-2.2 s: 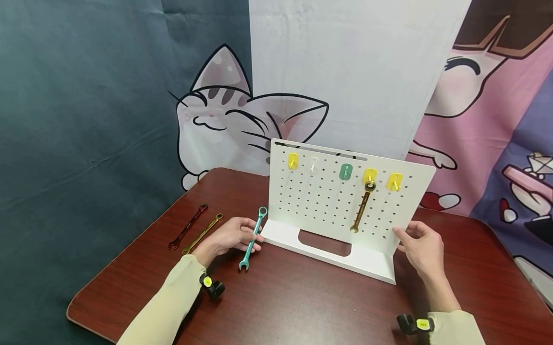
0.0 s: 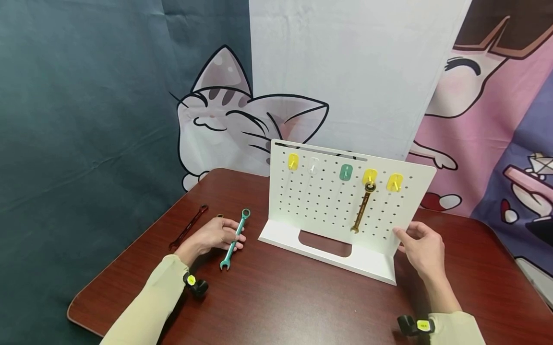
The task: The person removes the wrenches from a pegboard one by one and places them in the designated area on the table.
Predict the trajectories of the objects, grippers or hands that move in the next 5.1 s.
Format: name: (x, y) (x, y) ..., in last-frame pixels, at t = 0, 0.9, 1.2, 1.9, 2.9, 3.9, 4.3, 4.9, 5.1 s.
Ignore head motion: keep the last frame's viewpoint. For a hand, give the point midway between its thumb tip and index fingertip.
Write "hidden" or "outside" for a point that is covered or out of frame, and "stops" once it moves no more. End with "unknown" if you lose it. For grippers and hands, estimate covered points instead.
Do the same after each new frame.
teal wrench: (235, 240) (233, 238) (233, 239) (230, 239) (225, 238) (218, 235) stops
left hand: (240, 235) (236, 233) (236, 233) (233, 234) (228, 233) (217, 229) (212, 224) (232, 208) (243, 207)

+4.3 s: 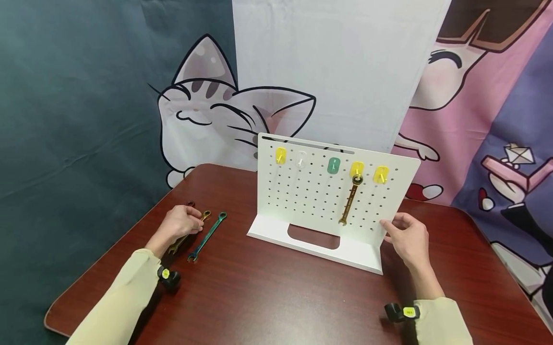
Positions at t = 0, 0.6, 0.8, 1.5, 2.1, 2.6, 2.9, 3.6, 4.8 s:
left hand: (198, 222) (219, 205) (231, 204) (260, 201) (281, 200) (298, 201) (305, 200) (320, 201) (348, 204)

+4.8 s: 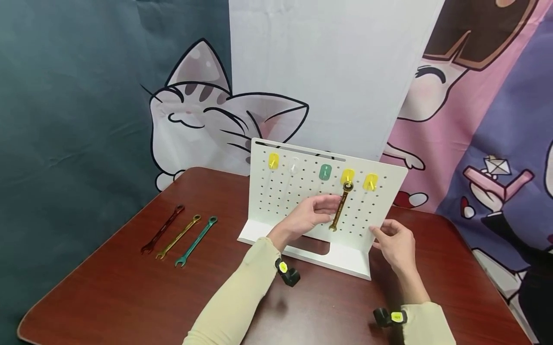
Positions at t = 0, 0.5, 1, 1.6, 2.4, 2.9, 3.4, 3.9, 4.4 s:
large gold wrench: (341, 207) (341, 208) (341, 213) (342, 217) (345, 217) (346, 216) (340, 221) (328, 227) (317, 232)
left hand: (338, 209) (341, 209) (344, 214) (349, 215) (352, 215) (353, 214) (347, 219) (336, 223) (324, 228)

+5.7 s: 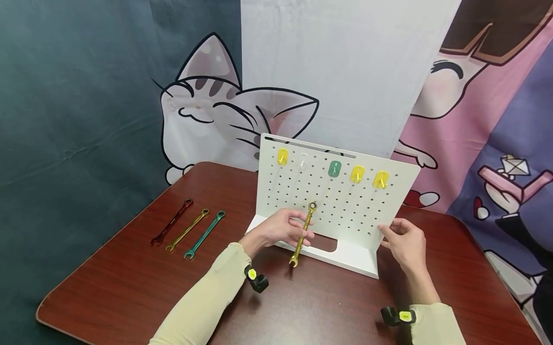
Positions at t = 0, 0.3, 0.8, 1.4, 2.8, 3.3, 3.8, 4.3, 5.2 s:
large gold wrench: (303, 235) (300, 235) (295, 236) (288, 235) (268, 231) (262, 231) (256, 232) (247, 232) (232, 235)
left hand: (310, 231) (306, 231) (302, 232) (294, 231) (272, 224) (266, 224) (261, 223) (253, 224) (236, 227)

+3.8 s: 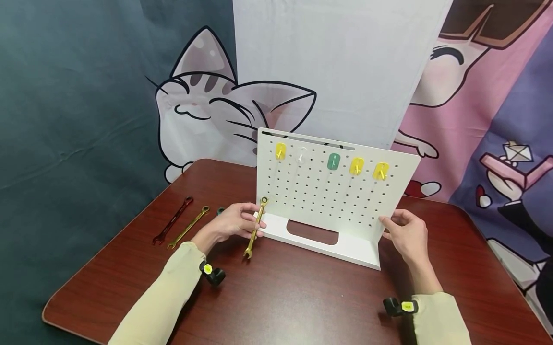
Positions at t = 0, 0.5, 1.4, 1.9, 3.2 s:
large gold wrench: (256, 228) (248, 228) (232, 232) (227, 234) (230, 240)
left hand: (261, 220) (253, 221) (236, 224) (229, 226) (218, 226)

